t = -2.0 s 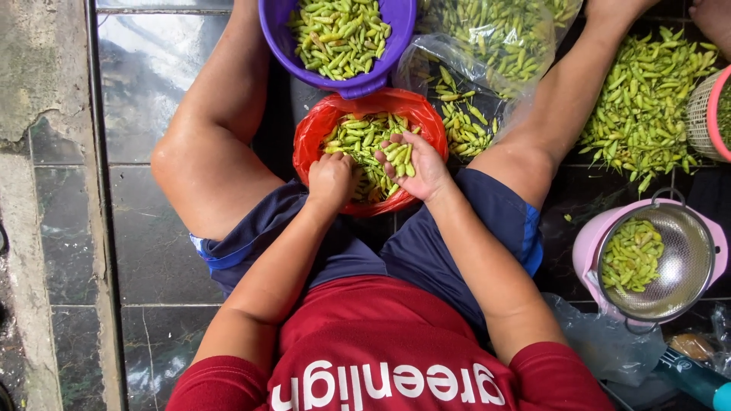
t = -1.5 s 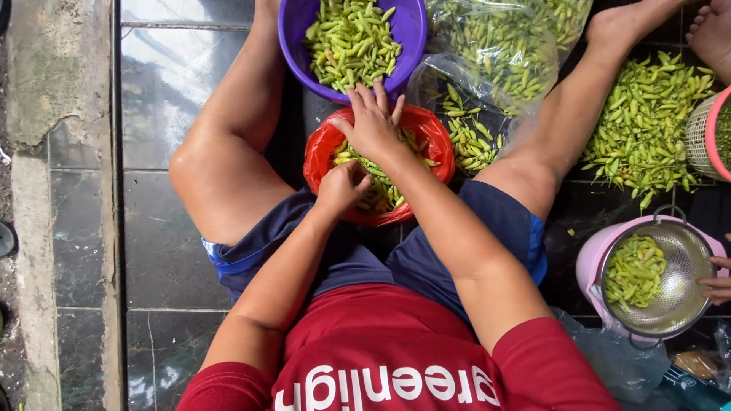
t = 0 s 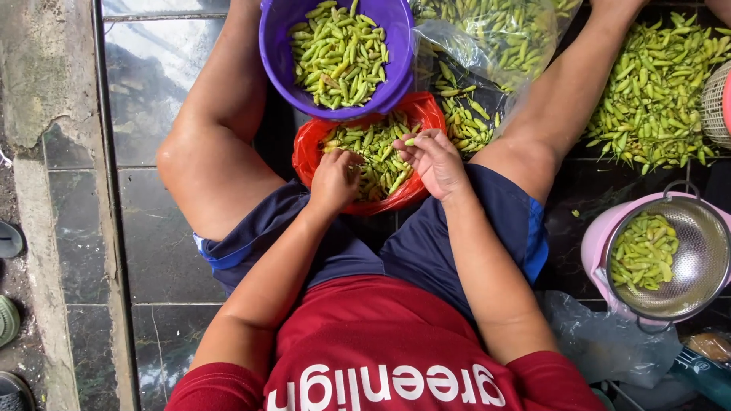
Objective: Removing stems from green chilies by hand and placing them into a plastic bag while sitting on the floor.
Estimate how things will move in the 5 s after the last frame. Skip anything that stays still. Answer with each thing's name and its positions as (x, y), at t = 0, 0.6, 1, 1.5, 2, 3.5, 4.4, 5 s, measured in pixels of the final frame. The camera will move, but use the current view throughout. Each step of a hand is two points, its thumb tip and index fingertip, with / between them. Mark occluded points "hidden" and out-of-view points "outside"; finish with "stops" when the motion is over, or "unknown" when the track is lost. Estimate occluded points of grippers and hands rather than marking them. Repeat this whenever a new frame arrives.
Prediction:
left hand: (360, 172)/(360, 160) (375, 166)/(368, 167) (375, 166)/(371, 169) (377, 174)/(368, 175) (370, 171)/(369, 170) (392, 168)/(388, 148) (381, 176)/(375, 158) (377, 172)/(380, 171)
right hand: (415, 139)/(420, 137) (388, 165)/(388, 153) (385, 157)/(383, 159) (383, 158)/(383, 166) (382, 163)/(383, 159) (414, 135)/(388, 152) (385, 164)/(385, 154) (392, 156)/(392, 158)

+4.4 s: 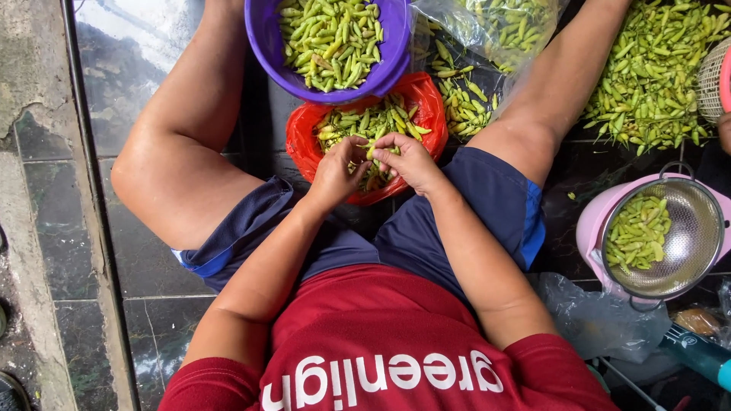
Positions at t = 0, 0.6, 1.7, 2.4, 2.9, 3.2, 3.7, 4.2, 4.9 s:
handful of green chilies: (379, 152) (380, 154) (411, 135) (384, 150) (391, 154) (411, 145) (428, 137) (395, 146) (403, 151)
left hand: (370, 165)/(365, 147) (366, 161)/(370, 161) (371, 179)/(362, 168) (373, 164)/(368, 158) (371, 164)/(374, 166) (379, 171)/(375, 168) (393, 135)/(382, 129) (377, 139)/(373, 145) (372, 136)/(370, 146)
right hand: (375, 154)/(375, 143) (382, 145)/(381, 147) (414, 116)/(412, 119) (377, 150)/(378, 144) (382, 146)/(382, 146) (410, 122)/(408, 128) (428, 118)/(427, 116) (383, 149)/(384, 139) (388, 153)/(385, 147)

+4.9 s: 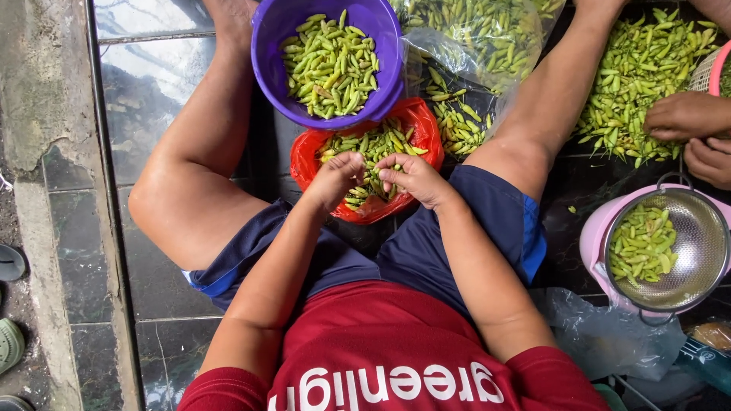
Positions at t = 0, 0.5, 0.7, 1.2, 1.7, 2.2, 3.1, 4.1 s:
handful of green chilies: (395, 170) (407, 169) (404, 168) (395, 167) (396, 177) (372, 129) hidden hidden
handful of green chilies: hidden hidden hidden hidden hidden hidden (384, 170) (403, 152)
left hand: (365, 157)/(364, 166) (370, 169)/(366, 164) (375, 167)/(371, 162) (373, 167)/(375, 168) (371, 166)/(374, 165) (359, 170)/(361, 163) (378, 175)/(375, 156) (365, 178)/(363, 176)
right hand: (381, 173)/(378, 167) (404, 147)/(397, 145) (386, 156)/(388, 153) (382, 159)/(383, 157) (384, 155)/(385, 156) (383, 98)/(371, 104) (387, 172)/(386, 163) (413, 145)/(413, 147)

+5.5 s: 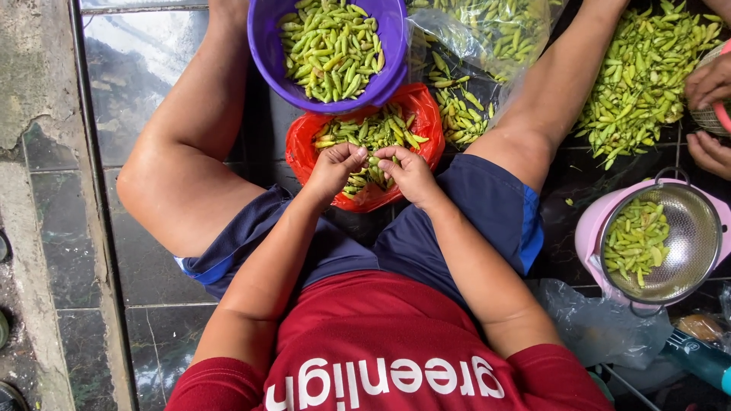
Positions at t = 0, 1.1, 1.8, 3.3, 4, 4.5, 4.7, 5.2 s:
handful of green chilies: (387, 161) (402, 158) (394, 159) (399, 163) (394, 162) (397, 165) (412, 150) (393, 162)
left hand: (366, 150)/(365, 158) (372, 166)/(364, 159) (377, 163)/(376, 164) (346, 168)/(340, 165) (367, 168)/(363, 165) (374, 167)/(372, 166) (362, 164)/(365, 157) (368, 169)/(365, 164)
right hand: (378, 160)/(374, 151) (387, 159)/(389, 149) (384, 151)/(384, 152) (385, 157)/(385, 150) (382, 152)/(384, 149) (397, 141)/(394, 147) (416, 127)/(413, 138) (379, 163)/(380, 152)

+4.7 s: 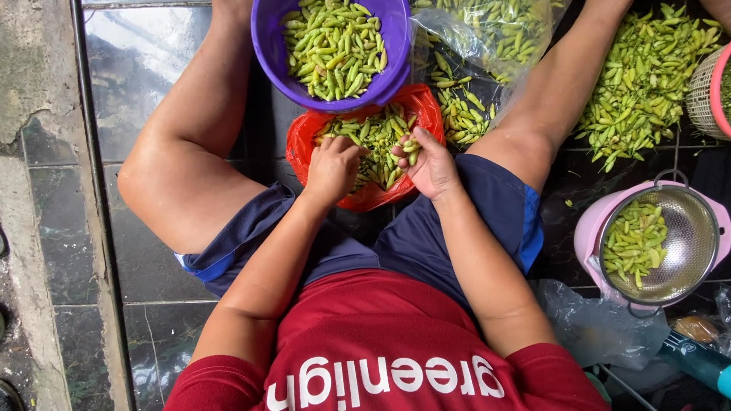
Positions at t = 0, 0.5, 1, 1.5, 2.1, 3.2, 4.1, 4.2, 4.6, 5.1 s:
handful of green chilies: (411, 150) (393, 162) (397, 161) (396, 157) (404, 156) (396, 162) (420, 145) (419, 146) (405, 151) (400, 156)
left hand: (362, 163)/(364, 157) (368, 168)/(364, 163) (378, 161)/(378, 161) (379, 158)/(379, 156) (373, 156)/(373, 153) (378, 162)/(374, 165) (391, 169)/(383, 163) (392, 173)/(383, 165) (376, 148)/(374, 151) (375, 147)/(373, 154)
right hand: (416, 127)/(412, 138) (378, 162)/(379, 151) (387, 148)/(390, 145) (390, 145)/(390, 146) (401, 137)/(396, 139) (389, 148)/(385, 148) (425, 127)/(419, 127) (423, 128)/(419, 127) (390, 152)/(394, 141) (382, 159)/(383, 150)

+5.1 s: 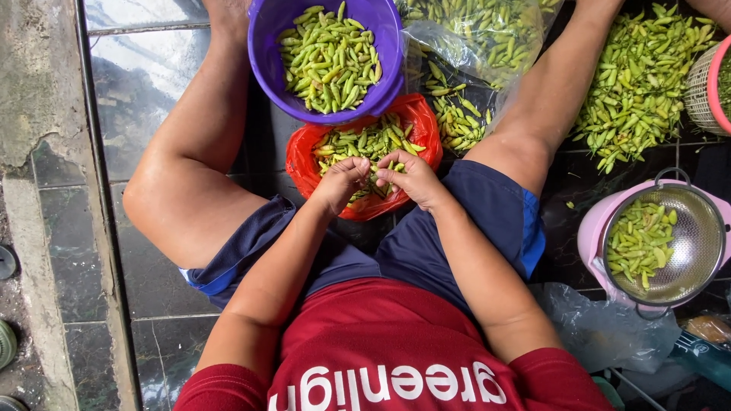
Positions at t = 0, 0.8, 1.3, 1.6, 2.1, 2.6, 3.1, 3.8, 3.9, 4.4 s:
handful of green chilies: (395, 169) (409, 161) (388, 167) (392, 164) (398, 166) (391, 165) (415, 155) hidden hidden hidden
left hand: (370, 161)/(369, 168) (391, 195)/(383, 180) (373, 163)/(366, 152) (364, 154)/(364, 146) (369, 159)/(376, 167) (365, 154)/(366, 159) (365, 167)/(366, 160) (373, 175)/(377, 165) (371, 168)/(371, 156) (353, 146)/(353, 137)
right hand: (377, 173)/(378, 163) (407, 149)/(402, 138) (377, 169)/(377, 157) (385, 157)/(385, 151) (388, 156)/(389, 150) (386, 156)/(386, 151) (418, 135)/(415, 134) (384, 71)/(382, 59) (378, 107)/(380, 86) (375, 168)/(374, 155)

